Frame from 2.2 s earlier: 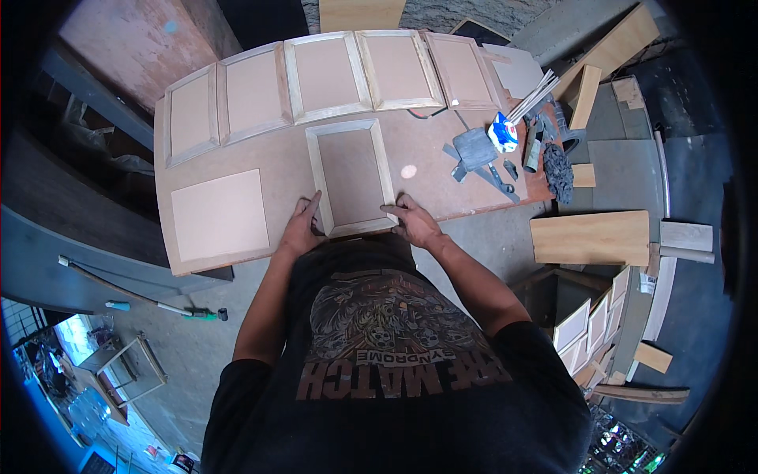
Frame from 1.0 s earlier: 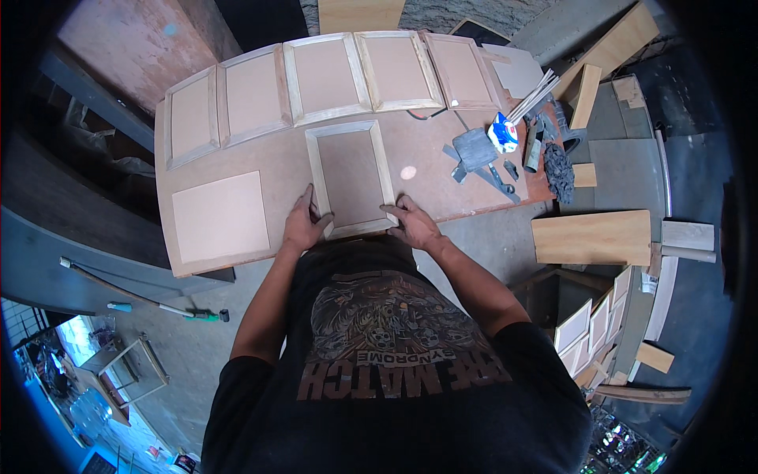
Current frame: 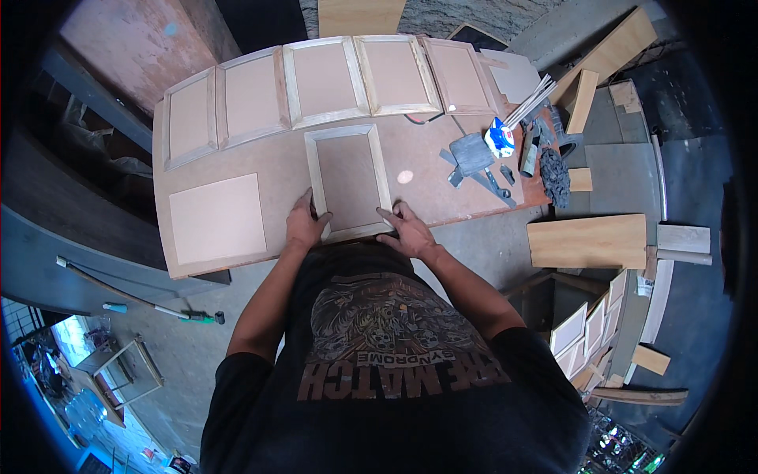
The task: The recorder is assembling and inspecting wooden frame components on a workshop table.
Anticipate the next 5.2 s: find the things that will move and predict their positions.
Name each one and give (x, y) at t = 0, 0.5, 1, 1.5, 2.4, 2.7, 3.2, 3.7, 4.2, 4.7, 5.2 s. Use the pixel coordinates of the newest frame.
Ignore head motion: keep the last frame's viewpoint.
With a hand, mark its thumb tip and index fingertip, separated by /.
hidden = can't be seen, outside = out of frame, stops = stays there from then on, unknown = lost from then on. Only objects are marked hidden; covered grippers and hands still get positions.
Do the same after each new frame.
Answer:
left hand: (329, 214)/(310, 186) (322, 164)/(302, 140) (320, 156)/(304, 130) (320, 156)/(304, 130) (320, 158)/(305, 132) (320, 157)/(305, 131) (321, 164)/(294, 142) (327, 229)/(301, 193) (330, 197)/(304, 171) stops

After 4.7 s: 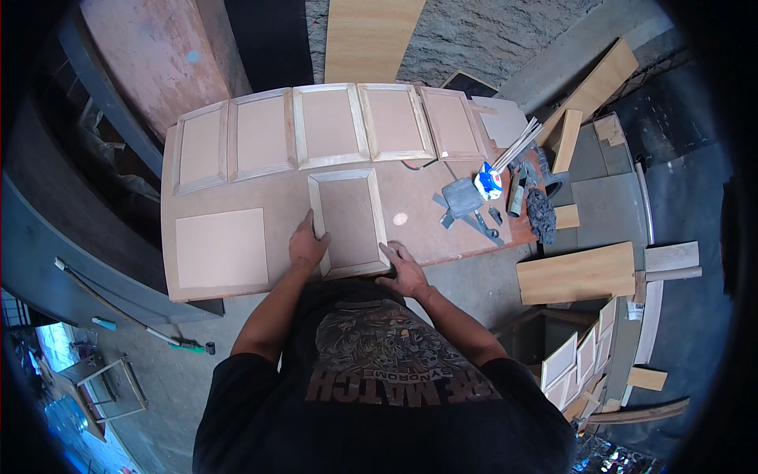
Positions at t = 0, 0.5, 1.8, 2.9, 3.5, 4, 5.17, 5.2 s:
left hand: (328, 236)/(309, 209) (329, 236)/(310, 208) (322, 283)/(306, 231) (318, 279)/(315, 236) stops
right hand: (379, 281)/(383, 243) (379, 282)/(383, 243) (362, 279)/(358, 260) (387, 274)/(391, 245) (388, 273)/(384, 252) (391, 274)/(377, 252) stops

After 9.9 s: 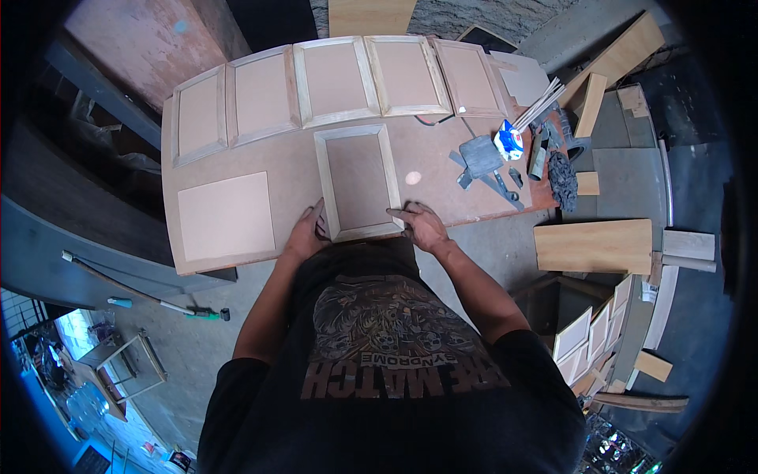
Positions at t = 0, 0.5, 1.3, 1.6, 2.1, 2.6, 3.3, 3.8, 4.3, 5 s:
right hand: (408, 231)/(390, 211) (407, 231)/(390, 210) (407, 231)/(390, 211) (409, 231)/(390, 211) (405, 231)/(393, 199) (403, 234)/(402, 200) (402, 236)/(395, 205) (379, 237)/(377, 211) (363, 241)/(360, 226) (364, 241)/(359, 223)

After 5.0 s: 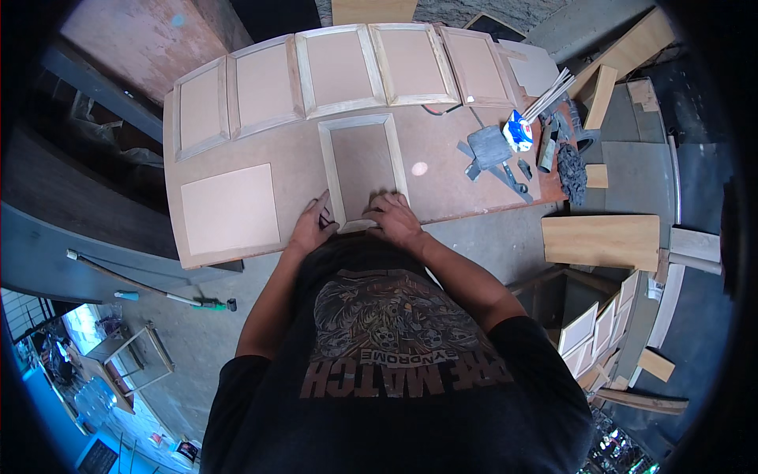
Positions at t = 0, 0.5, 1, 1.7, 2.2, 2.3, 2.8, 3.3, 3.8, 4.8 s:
long mitered wooden strip: (332, 175) (332, 175) (332, 175) (332, 175) (332, 175) (332, 175) (332, 175) (328, 170) (311, 184) (291, 147)
long mitered wooden strip: (398, 164) (398, 164) (398, 164) (398, 164) (398, 164) (398, 164) (398, 164) (398, 164) (400, 154) (323, 167)
left hand: (336, 226)/(327, 188) (336, 220)/(318, 190) (321, 214)/(311, 190) (331, 182)/(320, 166) (323, 179)/(309, 172) (322, 174)/(311, 168) (348, 194)/(320, 174) (328, 205)/(304, 183) (304, 221)/(289, 216) (321, 195)/(334, 171)
right hand: (370, 232)/(365, 215) (432, 203)/(444, 187) (425, 199)/(445, 180) (408, 187)/(426, 161) (394, 196)/(413, 171) (393, 192)/(410, 169) (413, 180)/(427, 160) (409, 179)/(427, 162) (392, 186)/(404, 166) (349, 197)/(331, 184)

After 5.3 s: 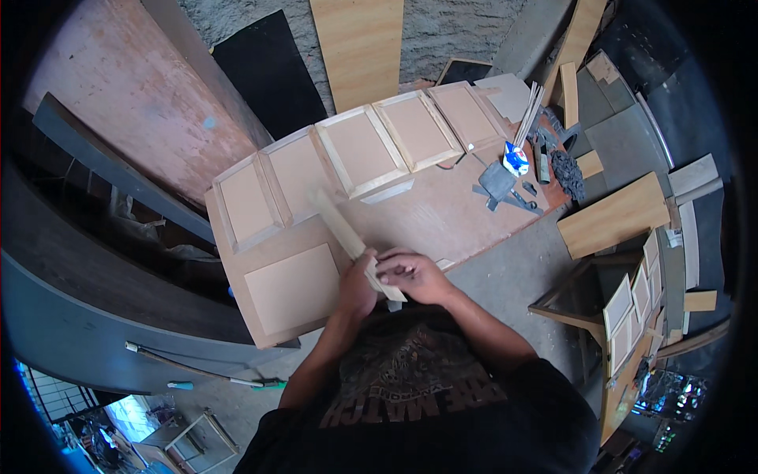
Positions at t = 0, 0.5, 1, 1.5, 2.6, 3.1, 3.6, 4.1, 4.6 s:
long mitered wooden strip: (347, 239) (312, 267) (326, 262) (337, 261) (325, 239) (331, 208) (371, 189) (367, 212) (385, 218)
long mitered wooden strip: (355, 245) (314, 265) (329, 262) (339, 261) (320, 234) (325, 218) (362, 197) (362, 208) (394, 212)
short mitered wooden strip: (439, 265) (418, 276) (420, 219) (418, 209) (384, 204) (362, 254) (367, 259) (389, 247) (389, 247)
short mitered wooden strip: (387, 192) (387, 192) (387, 192) (387, 192) (380, 212) (356, 258) (363, 265) (384, 255) (384, 255)
left hand: (370, 254)/(368, 238) (322, 266)/(315, 254) (338, 270)/(334, 264) (347, 271)/(346, 260) (323, 296)/(371, 247) (318, 274)/(374, 247) (342, 258)/(367, 202) (350, 261)/(364, 213) (361, 270)/(377, 221)
right hand: (385, 279)/(379, 265) (432, 275)/(428, 265) (427, 219)/(412, 223) (422, 218)/(409, 209) (395, 217)/(388, 207) (366, 260)/(360, 251) (370, 260)/(370, 247) (388, 163)/(365, 152) (401, 183)/(391, 146)

